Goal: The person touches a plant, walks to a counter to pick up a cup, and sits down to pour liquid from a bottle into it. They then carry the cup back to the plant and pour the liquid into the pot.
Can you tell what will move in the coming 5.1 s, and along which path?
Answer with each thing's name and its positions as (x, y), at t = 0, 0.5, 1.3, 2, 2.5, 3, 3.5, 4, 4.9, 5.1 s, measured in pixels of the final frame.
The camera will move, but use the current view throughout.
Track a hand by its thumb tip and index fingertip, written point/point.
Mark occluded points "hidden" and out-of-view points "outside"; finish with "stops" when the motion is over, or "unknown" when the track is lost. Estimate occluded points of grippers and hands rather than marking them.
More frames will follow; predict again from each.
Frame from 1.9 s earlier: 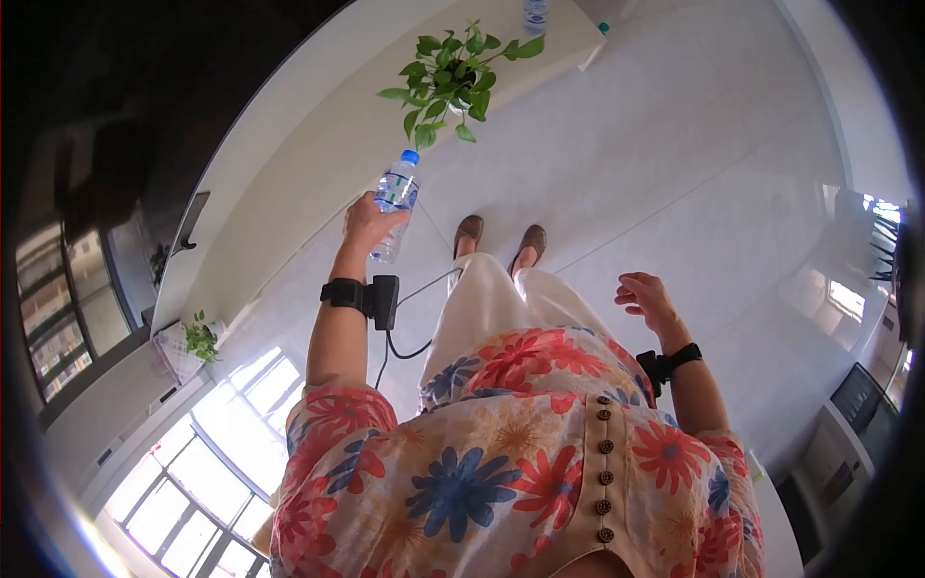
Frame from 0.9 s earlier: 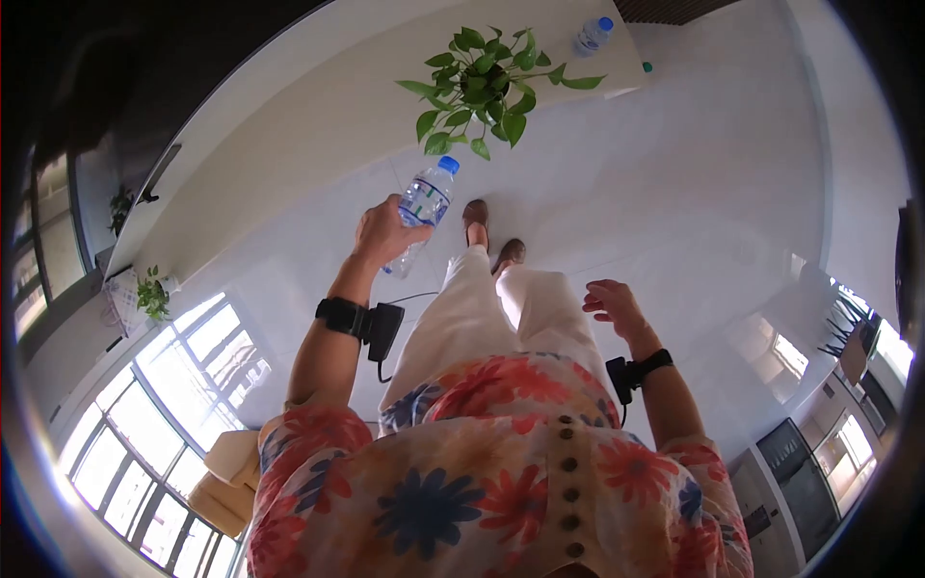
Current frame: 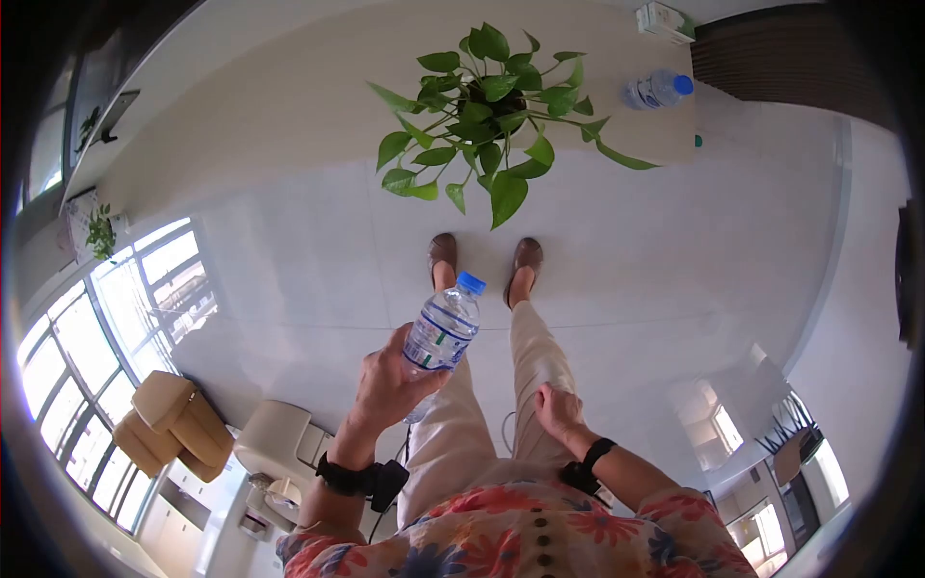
clear water bottle with blue cap: (439, 337) (437, 317) (442, 325) (450, 352) (401, 422) (220, 425) (128, 373) (84, 318) (89, 277) (88, 274)
left hand: (445, 374)/(420, 327) (439, 357)/(414, 311) (446, 363)/(426, 319) (459, 394)/(438, 347) (411, 461)/(383, 407) (228, 446)/(224, 419) (123, 379)/(133, 368) (77, 324)/(86, 311) (119, 337)/(128, 335) (120, 332)/(127, 329)
right hand: (537, 395)/(539, 394) (526, 391)/(530, 391) (526, 383)/(528, 384) (550, 362)/(555, 361) (529, 369)/(532, 368) (263, 386)/(268, 383) (117, 371)/(137, 363) (81, 320)/(91, 315) (86, 277)/(93, 276) (86, 274)/(92, 273)

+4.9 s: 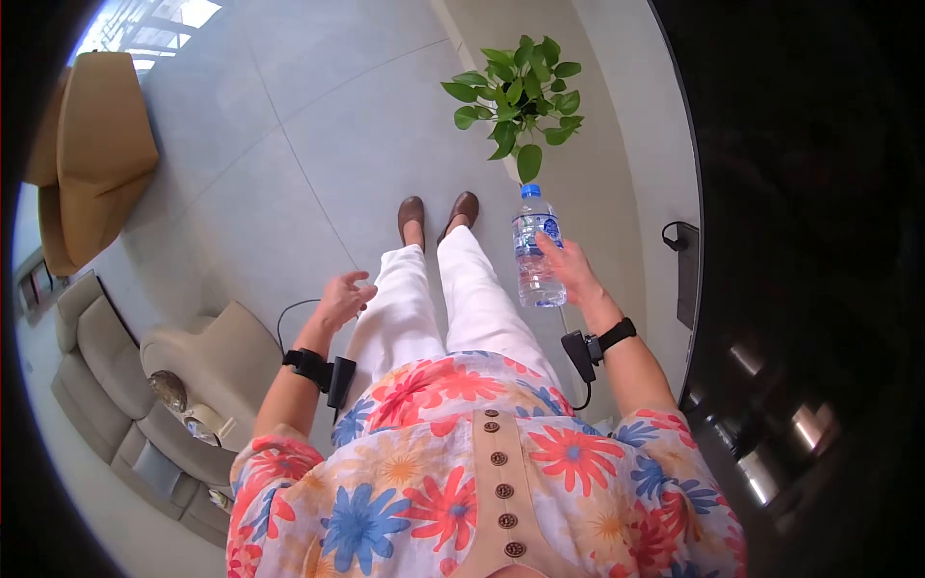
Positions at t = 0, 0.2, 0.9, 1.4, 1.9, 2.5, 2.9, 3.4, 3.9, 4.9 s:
clear water bottle with blue cap: (538, 246) (544, 239) (550, 234) (553, 230) (556, 227) (556, 223) (559, 219) (558, 216) (558, 215) (569, 217)
left hand: (376, 290)/(367, 276) (384, 283)/(377, 271) (383, 276)/(378, 266) (376, 274)/(370, 264) (400, 303)/(395, 292) (425, 304)/(414, 284) (449, 319)/(438, 300) (455, 321)/(444, 302) (467, 199)/(461, 200) (506, 114)/(508, 115)

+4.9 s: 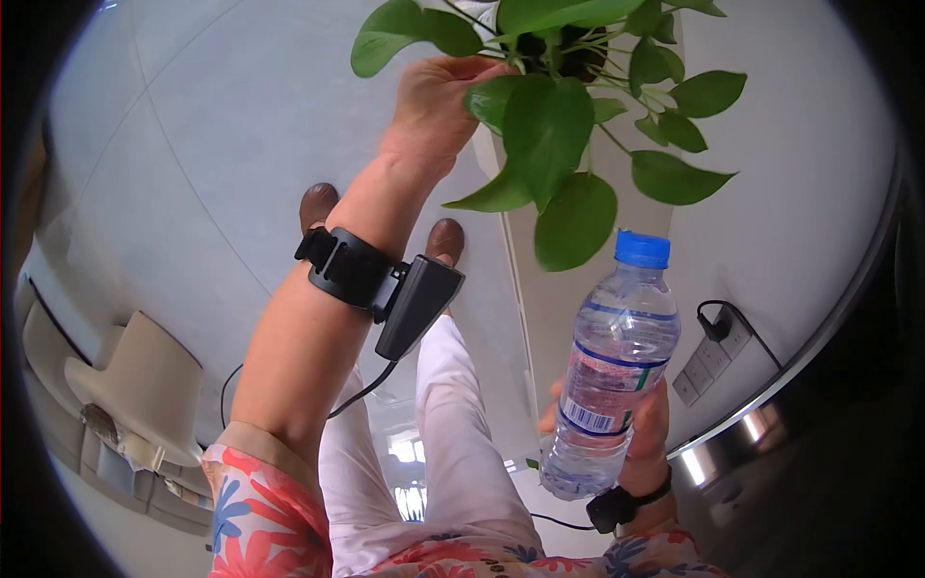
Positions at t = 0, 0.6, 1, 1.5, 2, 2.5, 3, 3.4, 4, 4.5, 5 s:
clear water bottle with blue cap: (610, 368) (610, 368) (594, 373) (559, 383) (555, 381) (558, 380) (546, 408) (422, 463) (334, 455) (342, 435) (354, 434)
leafy green potted plant: (561, 61) (559, 71) (520, 73) (520, 64) (521, 56) (537, 51) (435, 83) (317, 157) (274, 179) (265, 187) (264, 174)
left hand: (512, 70)/(516, 74) (516, 85)/(519, 86) (485, 104)/(487, 92) (471, 101)/(463, 90) (486, 95)/(471, 85) (500, 67)/(504, 66) (332, 166)/(342, 132) (256, 234)/(258, 216) (209, 269)/(210, 251) (194, 268)/(202, 272) (185, 268)/(195, 268)
right hand: (647, 384)/(584, 353) (641, 384)/(581, 356) (619, 404)/(567, 358) (604, 427)/(566, 355) (612, 424)/(565, 350) (609, 426)/(561, 350) (581, 478)/(536, 384) (405, 550)/(379, 447) (279, 519)/(275, 441) (270, 493)/(279, 413) (271, 497)/(289, 401)

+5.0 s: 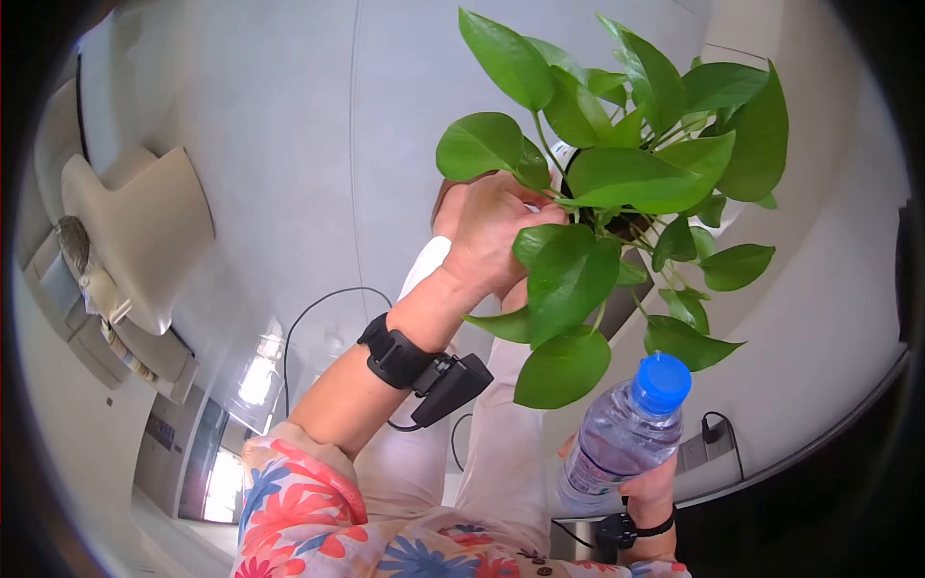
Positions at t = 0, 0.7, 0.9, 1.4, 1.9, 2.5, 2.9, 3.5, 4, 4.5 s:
clear water bottle with blue cap: (624, 438) (685, 413) (698, 375) (711, 343) (700, 335) (692, 320) (692, 320) (692, 320) (692, 320) hidden
leafy green potted plant: (619, 181) (750, 228) stops
left hand: (564, 213)/(555, 216) (758, 249)/(750, 252) (761, 252)/(752, 256) (757, 251)/(747, 247) (700, 252)/(693, 239) (542, 399)/(546, 390) (492, 416)/(491, 398) (413, 407)/(412, 399) (463, 490)/(468, 479) (446, 500)/(447, 493)
right hand: (613, 498)/(613, 404) (707, 426)/(712, 393) (696, 389)/(724, 363) (707, 351)/(729, 335) (693, 343)/(715, 331) (675, 366)/(693, 351) (519, 459)/(530, 437) (388, 483)/(397, 473) (383, 501)/(384, 494) (358, 504)/(356, 497)

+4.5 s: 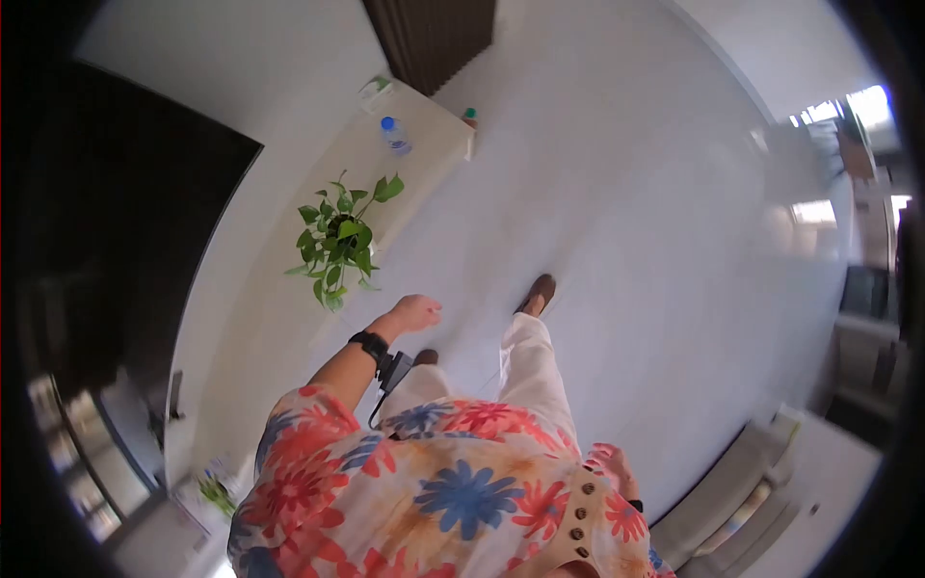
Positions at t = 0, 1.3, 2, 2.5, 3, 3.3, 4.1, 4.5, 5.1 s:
left hand: (438, 322)/(439, 311) outside outside outside outside outside outside outside outside
right hand: (589, 456)/(590, 447) outside outside outside outside outside outside outside outside

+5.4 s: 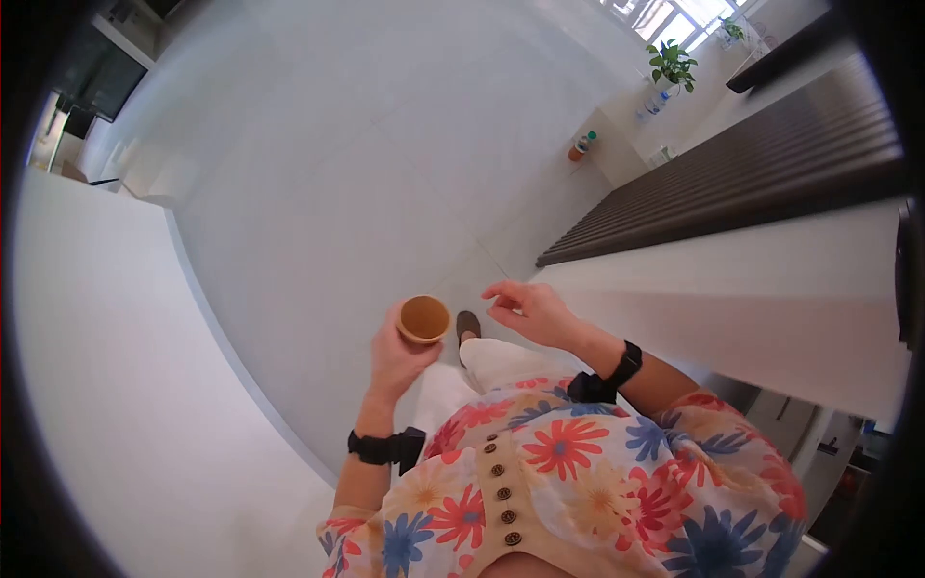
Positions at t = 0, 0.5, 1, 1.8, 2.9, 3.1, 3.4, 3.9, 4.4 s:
orange paper cup: (423, 321) (306, 135) (415, 24) outside (562, 86) stops
tea bottle with green cap: (582, 146) (582, 146) (582, 146) (582, 146) (579, 141) (573, 132) (570, 105) (549, 95) (531, 91)
green bottle cap: (591, 134) (591, 134) (591, 134) (591, 134) (589, 130) (585, 120) (588, 85) (571, 77) (559, 75)
left hand: (442, 346)/(419, 307) (310, 143)/(304, 121) (414, 27)/(422, 9) outside (558, 81)/(573, 73) (552, 79)/(569, 70) (555, 84)/(578, 76) (543, 78)/(555, 76) (528, 75)/(536, 81)
right hand: (493, 308)/(490, 295) (458, 228)/(461, 222) (443, 123)/(440, 129) outside (584, 119)/(593, 124) (580, 108)/(589, 113) (582, 74)/(589, 78) (569, 66)/(573, 72) (559, 73)/(560, 68)

